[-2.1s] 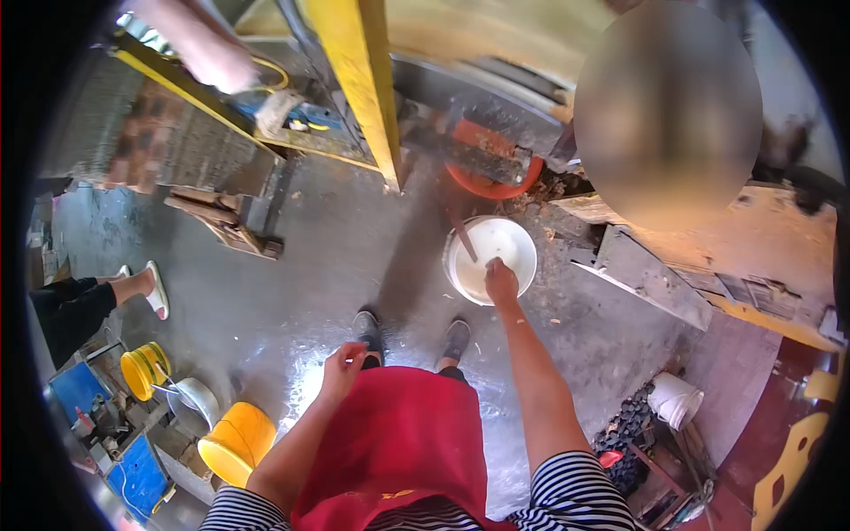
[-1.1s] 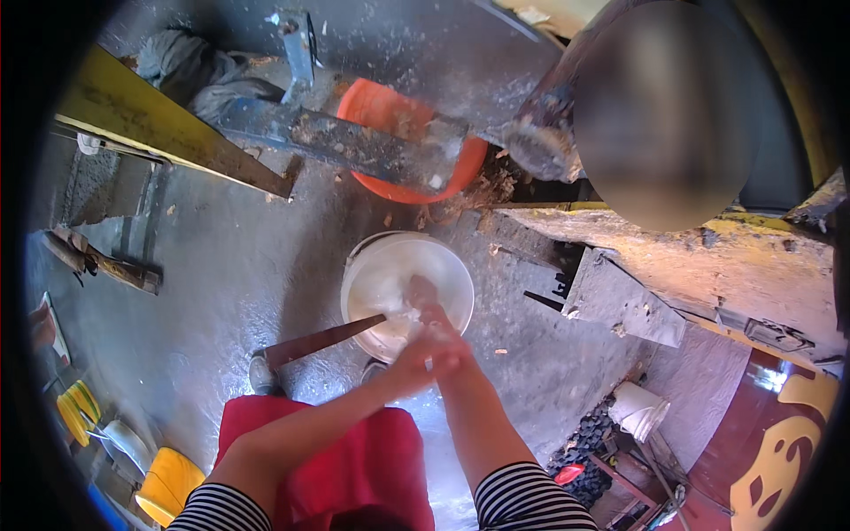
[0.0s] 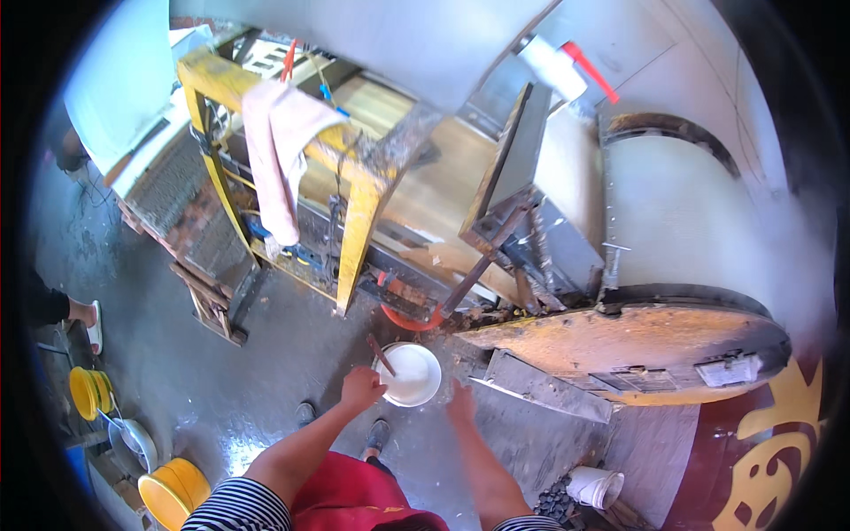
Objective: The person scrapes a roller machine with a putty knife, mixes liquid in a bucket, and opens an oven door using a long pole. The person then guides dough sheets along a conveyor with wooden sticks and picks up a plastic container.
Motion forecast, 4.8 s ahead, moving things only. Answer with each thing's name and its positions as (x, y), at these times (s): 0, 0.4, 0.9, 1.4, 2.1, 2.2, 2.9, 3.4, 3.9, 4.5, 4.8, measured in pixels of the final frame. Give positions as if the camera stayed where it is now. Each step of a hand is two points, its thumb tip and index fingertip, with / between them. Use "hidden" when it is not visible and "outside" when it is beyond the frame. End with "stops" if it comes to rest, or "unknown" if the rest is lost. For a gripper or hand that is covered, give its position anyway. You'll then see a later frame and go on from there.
putty knife with wooden handle: (523, 291) (523, 291) (523, 291) (523, 291) (523, 291) (523, 291) (517, 286) (580, 298) (615, 156) hidden hidden
left hand: (381, 386)/(374, 387) (289, 379)/(287, 376) (233, 265)/(232, 251) (216, 221)/(211, 203) (220, 106)/(211, 78) (208, 124)/(186, 95) (272, 148)/(281, 132) (262, 55)/(275, 35) unknown
right hand: (452, 401)/(452, 379) (465, 400)/(462, 383) (473, 420)/(477, 406) (482, 437)/(486, 432) (426, 369)/(424, 366) (425, 352)/(421, 347) (518, 297)/(532, 298) (599, 308)/(605, 303) (629, 164)/(630, 159) (583, 130)/(582, 128) (588, 136)/(583, 131)

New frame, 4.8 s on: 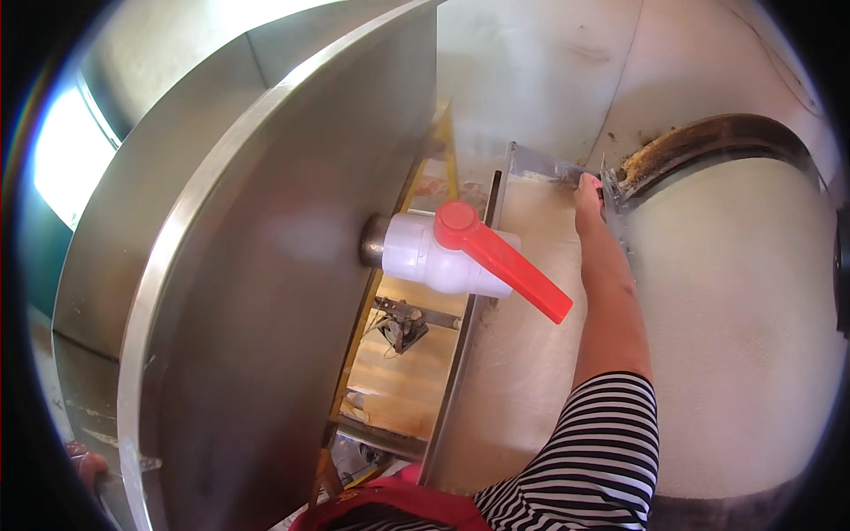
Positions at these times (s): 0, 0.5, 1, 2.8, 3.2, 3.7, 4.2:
putty knife with wooden handle: hidden hidden hidden (600, 421) (596, 427) (572, 446) (548, 462)
left hand: (120, 431)/(92, 378) (125, 364)/(99, 329) (98, 373)/(74, 349) (487, 477)/(492, 462) (510, 450)/(520, 438) (361, 521)/(373, 516) (417, 507)/(425, 500)
right hand: (605, 200)/(597, 193) (593, 200)/(596, 194) (576, 191)/(578, 187) (598, 473)/(617, 464) (592, 481)/(611, 475) (560, 517)/(575, 517) (550, 515)/(558, 517)

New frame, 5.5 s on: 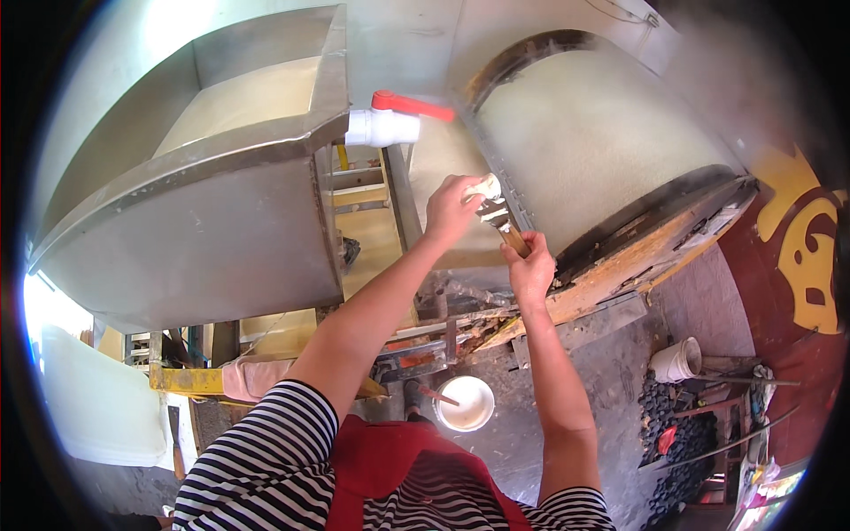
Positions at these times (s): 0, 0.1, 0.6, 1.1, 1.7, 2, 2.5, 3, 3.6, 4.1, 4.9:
putty knife with wooden handle: (505, 223) (505, 224) (516, 223) (520, 358) (470, 408) (475, 410) (484, 412) (558, 387) hidden hidden hidden
left hand: (482, 198)/(476, 183) (477, 199)/(473, 187) (467, 224)/(466, 218) (464, 242)/(454, 242) (448, 226)/(444, 218) (231, 318)/(240, 302) (458, 234)/(434, 242) (512, 289)/(489, 292) (442, 368)/(448, 359) (419, 380)/(423, 375) (439, 374)/(441, 369)
right hand: (507, 246)/(523, 240) (509, 249)/(526, 242) (519, 252)/(538, 246) (522, 380)/(536, 374) (468, 416)/(474, 416) (464, 413)/(465, 412) (487, 418)/(490, 421) (561, 409)/(567, 398) (525, 233)/(519, 229) (540, 252)/(531, 252) (514, 250)/(516, 244)

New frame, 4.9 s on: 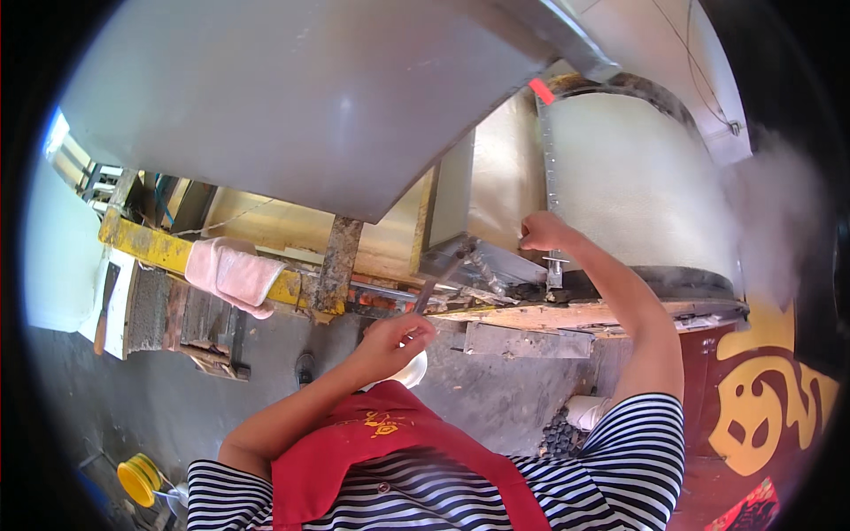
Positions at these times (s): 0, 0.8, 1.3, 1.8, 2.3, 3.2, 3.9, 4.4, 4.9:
putty knife with wooden handle: hidden (523, 209) (520, 225) (535, 232) (532, 219) (549, 282) (416, 380) (393, 361) (411, 382)
left hand: (428, 337)/(429, 333) (439, 352)/(441, 348) (469, 272)/(472, 265) (511, 204)/(508, 190) (541, 212)/(538, 175) (522, 209)/(511, 210) (417, 376)/(418, 373) (380, 362)/(381, 358) (394, 382)/(395, 378)
right hand: (531, 249)/(534, 244) (530, 227)/(530, 227) (536, 249)/(527, 242) (557, 258)/(541, 259) (550, 249)/(531, 234) (559, 315)/(540, 294) (422, 389)/(416, 390) (392, 364)/(396, 362) (415, 383)/(418, 381)

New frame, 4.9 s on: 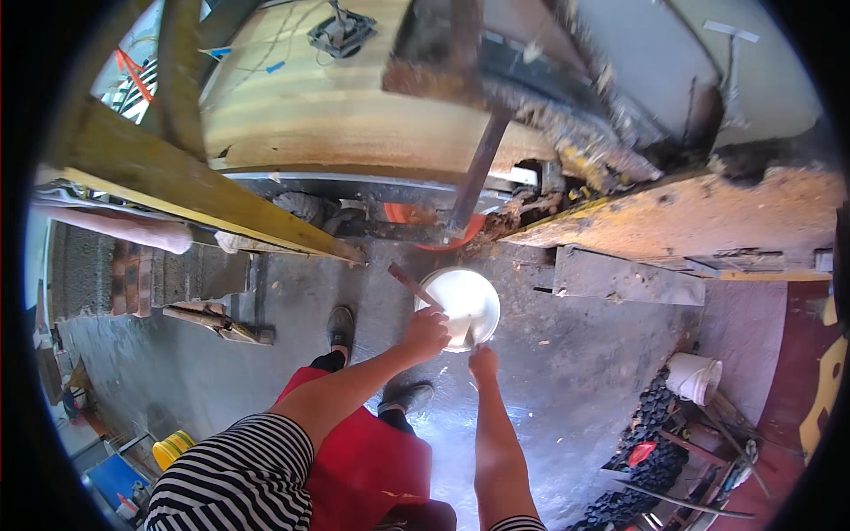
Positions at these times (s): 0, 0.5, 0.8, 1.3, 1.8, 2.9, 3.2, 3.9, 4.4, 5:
putty knife with wooden handle: (474, 339) (587, 224) (561, 144) (570, 177) (564, 172) (553, 132) (574, 124) (579, 152) stops
thin metal rod: hidden hidden hidden hidden hidden hidden hidden (234, 222) (249, 293) hidden
left hand: (444, 341)/(445, 335) (369, 314)/(381, 301) (349, 316)/(359, 307) (261, 274)/(263, 274) (213, 248)/(231, 263) (193, 296)/(197, 278) (196, 298)/(198, 283) (222, 214)/(218, 206) (134, 368)/(125, 338) (197, 248)/(216, 243)
right hand: (477, 341)/(483, 337) (609, 297)/(626, 263) (581, 165)/(587, 145) (583, 216)/(619, 182) (603, 358)/(613, 342) (554, 157)/(582, 151) (573, 169)/(604, 129) (252, 293)/(261, 280) (272, 330)/(276, 296) unknown

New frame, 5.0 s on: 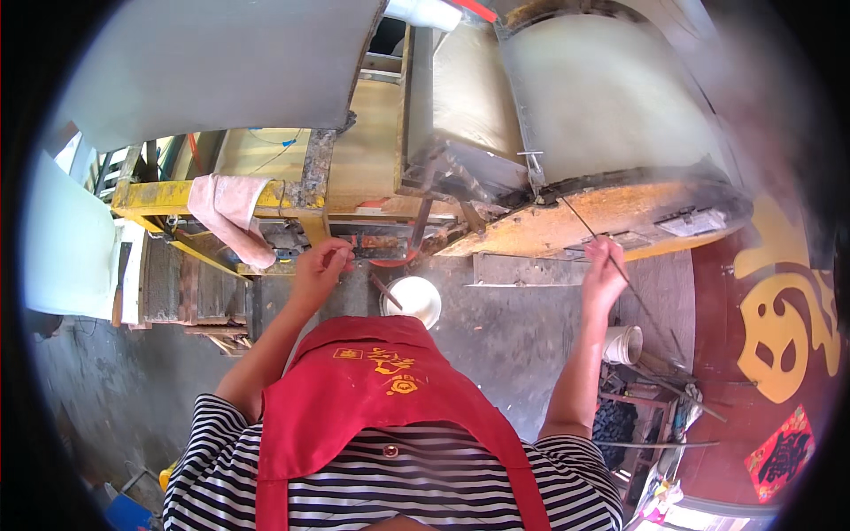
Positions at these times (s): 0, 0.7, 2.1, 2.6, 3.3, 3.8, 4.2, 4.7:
thin metal rod: (619, 269) (603, 242) (587, 221) (538, 250) (529, 252) (587, 240) (589, 237) (567, 250)
left hand: (344, 251)/(348, 250) (339, 268)/(343, 264) (331, 285)/(335, 282) (335, 290)/(336, 287) (336, 296)/(338, 294) (329, 298)/(331, 294) (337, 296)/(338, 294) (330, 293)/(330, 290)
right hand: (604, 244)/(598, 243) (585, 227)/(580, 228) (567, 216)/(564, 216) (532, 240)/(529, 235) (525, 235)/(524, 234) (560, 235)/(560, 239) (569, 225)/(564, 228) (541, 260)/(540, 263)

